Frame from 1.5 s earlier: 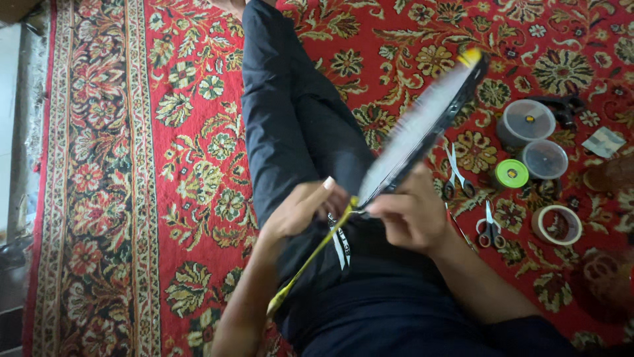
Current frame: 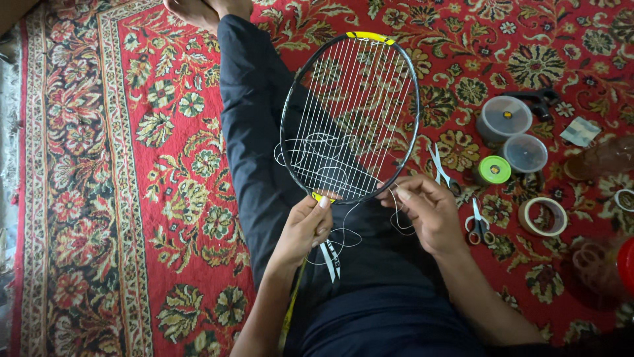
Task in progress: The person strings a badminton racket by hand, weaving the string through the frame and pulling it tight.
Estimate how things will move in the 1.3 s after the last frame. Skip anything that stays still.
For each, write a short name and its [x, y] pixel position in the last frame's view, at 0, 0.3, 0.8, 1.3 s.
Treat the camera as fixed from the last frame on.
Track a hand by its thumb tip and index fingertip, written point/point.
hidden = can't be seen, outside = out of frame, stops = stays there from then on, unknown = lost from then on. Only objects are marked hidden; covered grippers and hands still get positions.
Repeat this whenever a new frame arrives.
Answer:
black and yellow badminton racket: [347, 127] [350, 129] [365, 134] [362, 140]
left hand: [324, 198]/[340, 199] [329, 200]/[341, 202] [348, 215]/[352, 219] [339, 212]/[347, 219]
right hand: [400, 192]/[396, 193] [401, 190]/[407, 172] [397, 185]/[407, 169] [400, 194]/[400, 160]

